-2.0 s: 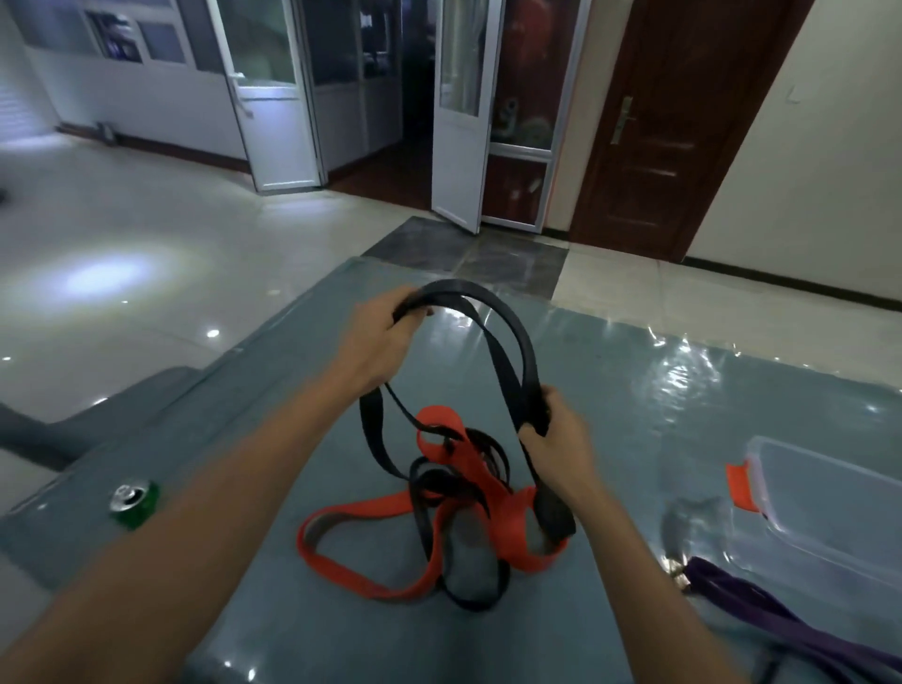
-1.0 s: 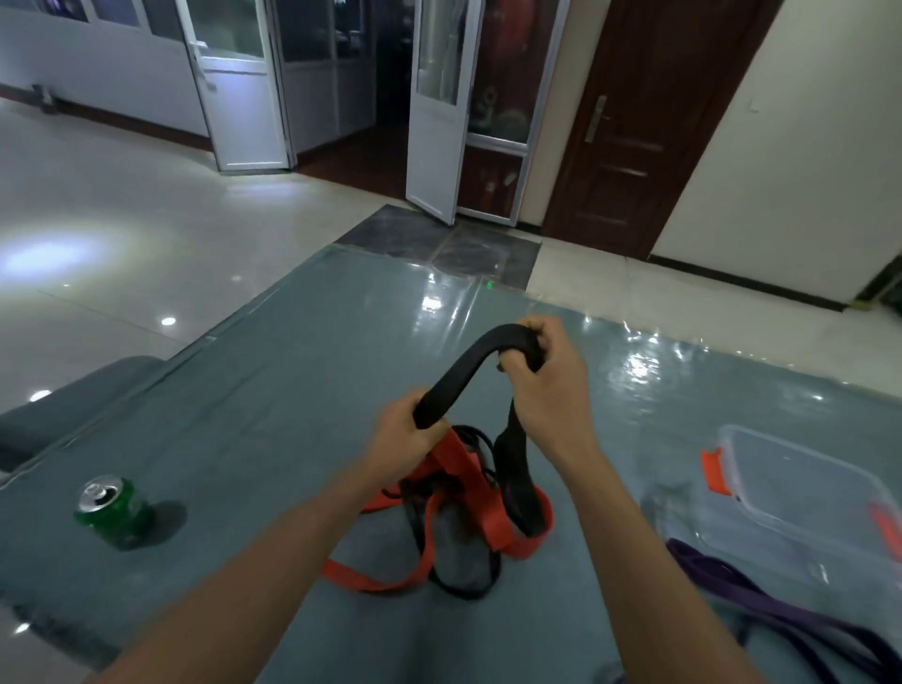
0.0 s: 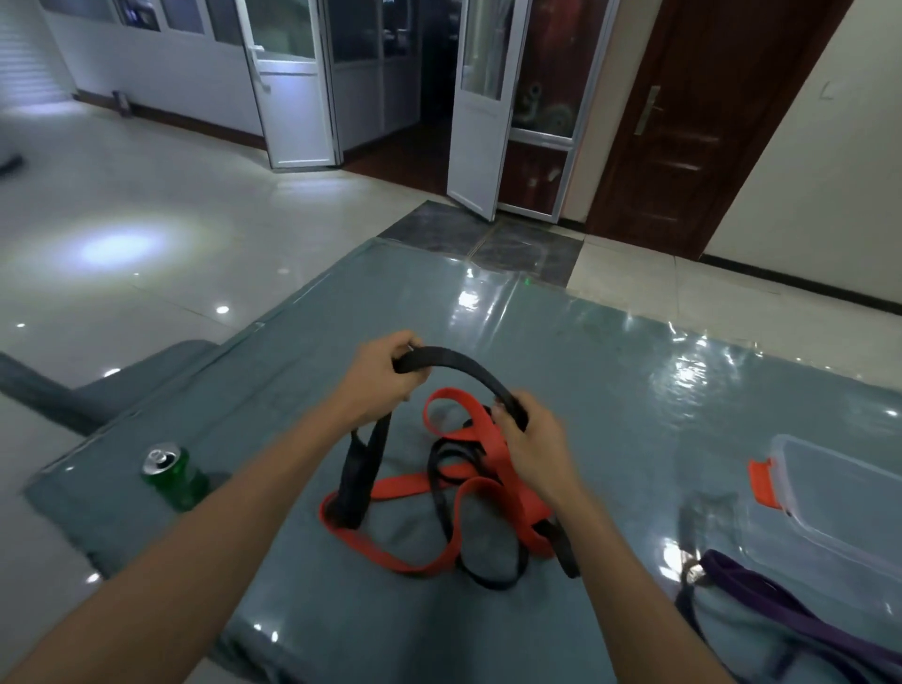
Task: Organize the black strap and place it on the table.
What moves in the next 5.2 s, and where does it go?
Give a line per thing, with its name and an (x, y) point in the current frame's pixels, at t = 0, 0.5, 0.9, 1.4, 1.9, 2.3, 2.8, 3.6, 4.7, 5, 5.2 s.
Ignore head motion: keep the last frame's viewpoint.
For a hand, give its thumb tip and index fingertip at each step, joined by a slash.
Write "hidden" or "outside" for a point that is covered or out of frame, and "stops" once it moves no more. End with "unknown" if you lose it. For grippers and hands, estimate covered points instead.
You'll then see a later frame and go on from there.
wide black strap: (462, 362) (297, 401) (229, 461) (221, 578) (255, 584) (263, 453) (451, 374) outside outside outside outside
left hand: (426, 369)/(419, 367) (293, 406)/(300, 389) (176, 498)/(190, 475) (182, 595)/(195, 557) (236, 658)/(245, 553) (282, 499)/(277, 449) (421, 396)/(436, 356) outside outside outside outside
right hand: (495, 408)/(494, 411) (342, 452)/(343, 432) (342, 493)/(341, 480) (285, 591)/(282, 555) (312, 587)/(309, 564) (321, 465)/(323, 450) (507, 397)/(504, 378) outside outside outside outside

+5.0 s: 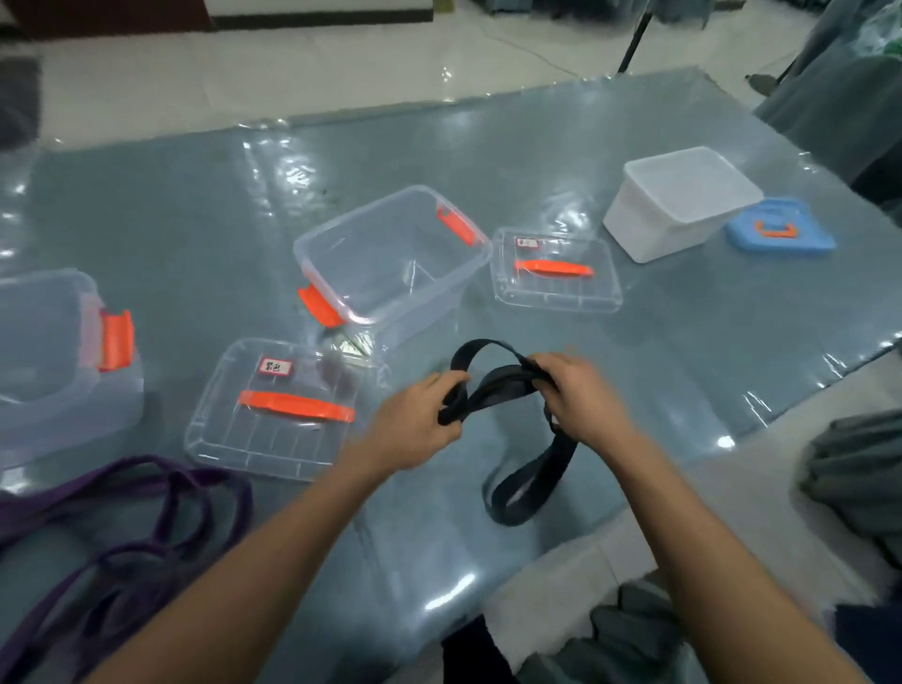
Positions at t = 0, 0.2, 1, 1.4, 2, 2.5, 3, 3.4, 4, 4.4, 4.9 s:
wide black strap: (503, 385) (526, 352) (459, 391) (489, 414) hidden hidden hidden hidden hidden hidden hidden
left hand: (457, 424)/(465, 383) (474, 405)/(472, 362) (407, 429)/(394, 397) (193, 594)/(179, 565) outside outside outside outside outside outside outside
right hand: (539, 380)/(530, 376) (545, 345)/(535, 342) (457, 384)/(428, 360) (249, 543)/(207, 521) outside outside outside outside outside outside outside

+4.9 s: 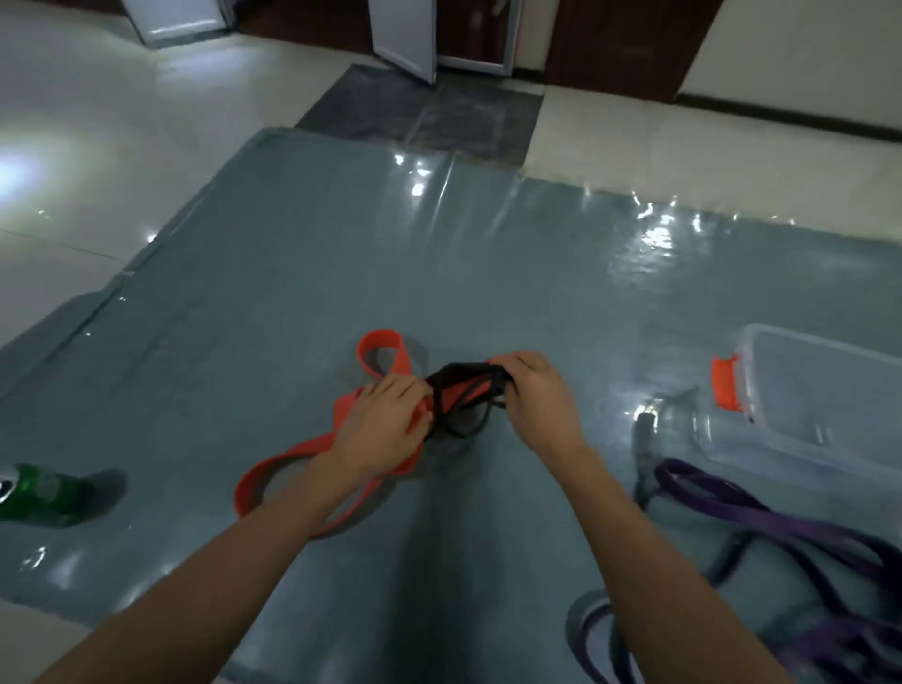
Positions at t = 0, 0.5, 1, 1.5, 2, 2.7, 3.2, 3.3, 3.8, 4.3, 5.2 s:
thin black strap: (467, 384) (571, 361) (564, 429) (562, 457) (537, 450) (514, 469) (551, 428) (570, 414) (611, 396) (610, 413) (694, 569)
red strap: (369, 416) (395, 441) (400, 435) stops
left hand: (425, 416)/(426, 396) (492, 423)/(495, 398) (531, 495)/(533, 432) (543, 526)/(526, 482) (478, 492)/(472, 482) (469, 503)/(486, 489) (521, 438)/(541, 422) (542, 425)/(565, 407) (580, 395)/(603, 356) (607, 429)/(589, 397) (643, 564)/(648, 542)
right hand: (513, 388)/(495, 364) (606, 376)/(600, 363) (564, 470)/(537, 451) (590, 460)/(576, 404) (576, 438)/(556, 407) (531, 491)/(509, 450) (586, 443)/(582, 418) (601, 431)/(604, 409) (637, 414)/(642, 395) (650, 432)/(640, 409) (761, 637)/(754, 594)

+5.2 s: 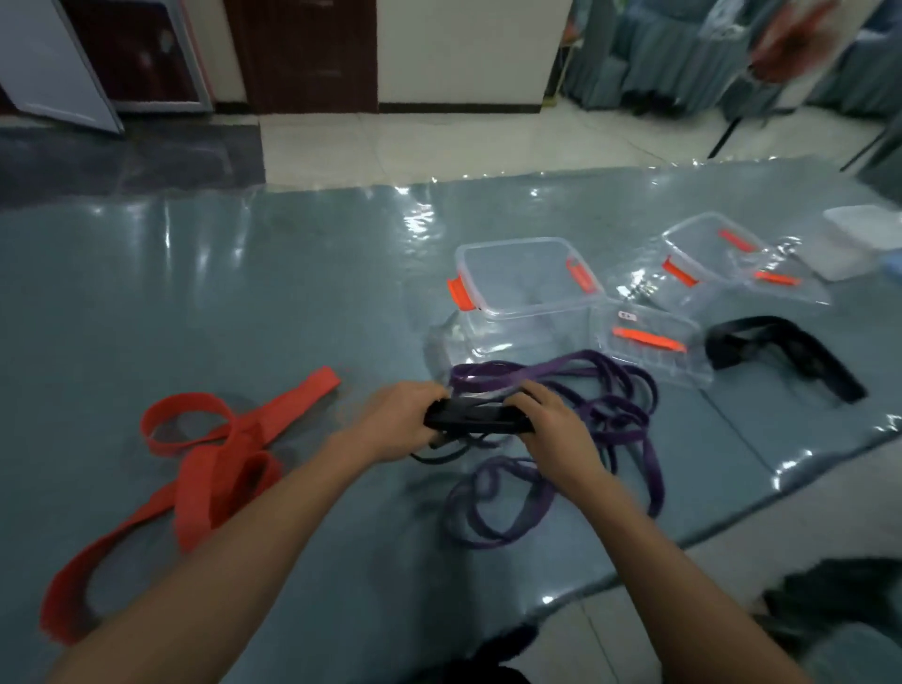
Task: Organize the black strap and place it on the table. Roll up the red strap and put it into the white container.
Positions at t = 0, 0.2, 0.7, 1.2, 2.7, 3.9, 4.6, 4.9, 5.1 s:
thin black strap: (476, 417) (645, 447) outside outside outside hidden hidden hidden hidden
left hand: (440, 432)/(438, 416) (538, 443)/(536, 423) (815, 483)/(816, 469) (863, 458)/(873, 448) (781, 427)/(769, 382) (552, 658)/(519, 632) (300, 551)/(254, 525) (251, 506)/(174, 484) (228, 528)/(181, 487)
right hand: (522, 431)/(508, 408) (613, 461)/(602, 435) (885, 528)/(879, 499) outside (837, 411)/(811, 392) (561, 587)/(535, 587) (364, 484)/(345, 480) (306, 451)/(271, 435) (257, 452)/(205, 435)

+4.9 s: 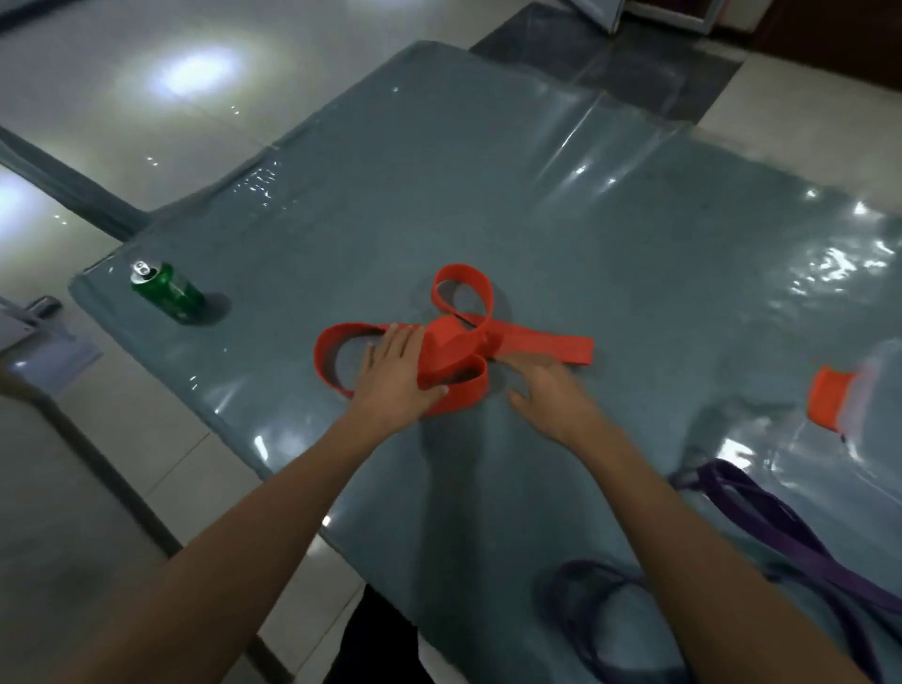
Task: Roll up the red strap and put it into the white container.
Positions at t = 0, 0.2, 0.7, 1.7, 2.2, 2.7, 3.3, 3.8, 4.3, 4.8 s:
red strap: (451, 350) (466, 364) (476, 350) (482, 377) (482, 377) (479, 374) (469, 383) (643, 413) outside outside
left hand: (443, 391)/(419, 330) (422, 388)/(423, 333) (404, 316)/(435, 279) (423, 363)/(440, 318) (413, 361)/(438, 320) (409, 337)/(444, 303) (402, 357)/(438, 325) (568, 468)/(642, 409) outside unknown
right hand: (510, 394)/(499, 356) (479, 358)/(462, 313) (465, 315)/(469, 282) (457, 368)/(488, 324) (451, 365)/(489, 310) (434, 367)/(479, 326) (444, 385)/(469, 365) (647, 534)/(698, 469) outside unknown

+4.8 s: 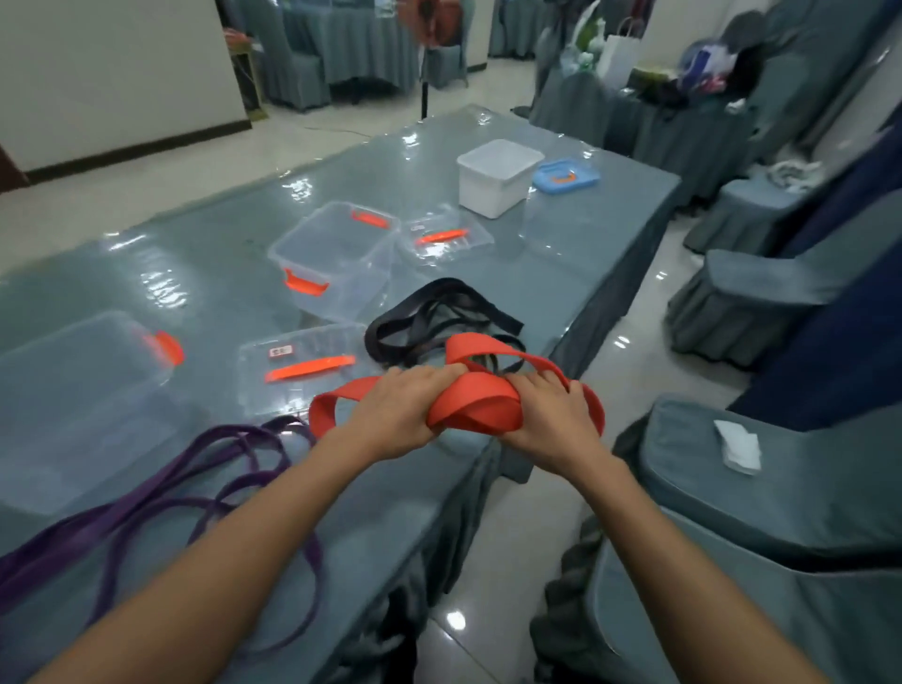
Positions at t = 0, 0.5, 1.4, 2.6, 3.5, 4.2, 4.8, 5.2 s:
red strap: (476, 398) (611, 325) (661, 235) (568, 198) (561, 207) (594, 114) (612, 65) (614, 91)
left hand: (451, 420)/(463, 364) (583, 339)/(602, 299) (651, 248)/(650, 219) (573, 209)/(551, 188) (570, 212)/(551, 205) (572, 85)/(559, 73) (599, 10)/outside (589, 47)/(584, 41)
right hand: (495, 429)/(504, 383) (625, 348)/(635, 317) (673, 250)/(674, 240) (585, 198)/(565, 190) (564, 191)/(559, 195) (573, 66)/(573, 58) outside (602, 18)/(602, 6)

